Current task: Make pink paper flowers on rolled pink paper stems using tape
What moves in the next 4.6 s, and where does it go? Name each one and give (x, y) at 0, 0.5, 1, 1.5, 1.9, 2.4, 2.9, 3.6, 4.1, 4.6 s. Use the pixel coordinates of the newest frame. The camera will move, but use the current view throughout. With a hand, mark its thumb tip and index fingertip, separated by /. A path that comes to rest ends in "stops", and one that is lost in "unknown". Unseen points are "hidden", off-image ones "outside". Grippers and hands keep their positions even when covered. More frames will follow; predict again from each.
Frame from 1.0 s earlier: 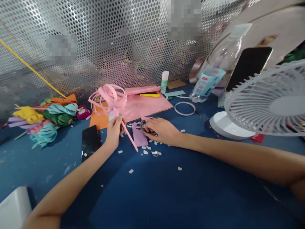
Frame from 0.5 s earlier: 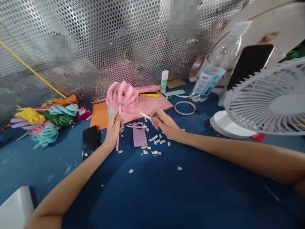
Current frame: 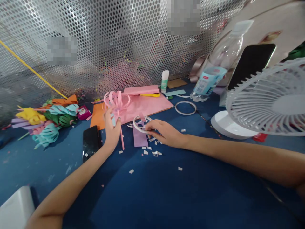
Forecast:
thin white tape roll: (142, 124) (141, 134) (148, 113) (147, 114) (146, 114) (145, 117) stops
left hand: (119, 119)/(117, 108) (134, 126)/(137, 122) (140, 130)/(135, 125) (140, 133)/(146, 126) (140, 133)/(147, 128) (141, 132)/(139, 117) (139, 130)/(143, 116) (140, 131)/(141, 116) (140, 133)/(148, 120) (130, 126)/(135, 111)
right hand: (149, 131)/(147, 132) (146, 144)/(144, 144) (153, 120)/(152, 119) (152, 121)/(152, 119) (151, 121)/(151, 120) (150, 124)/(149, 122) (149, 127)/(148, 123) (150, 126)/(149, 122) stops

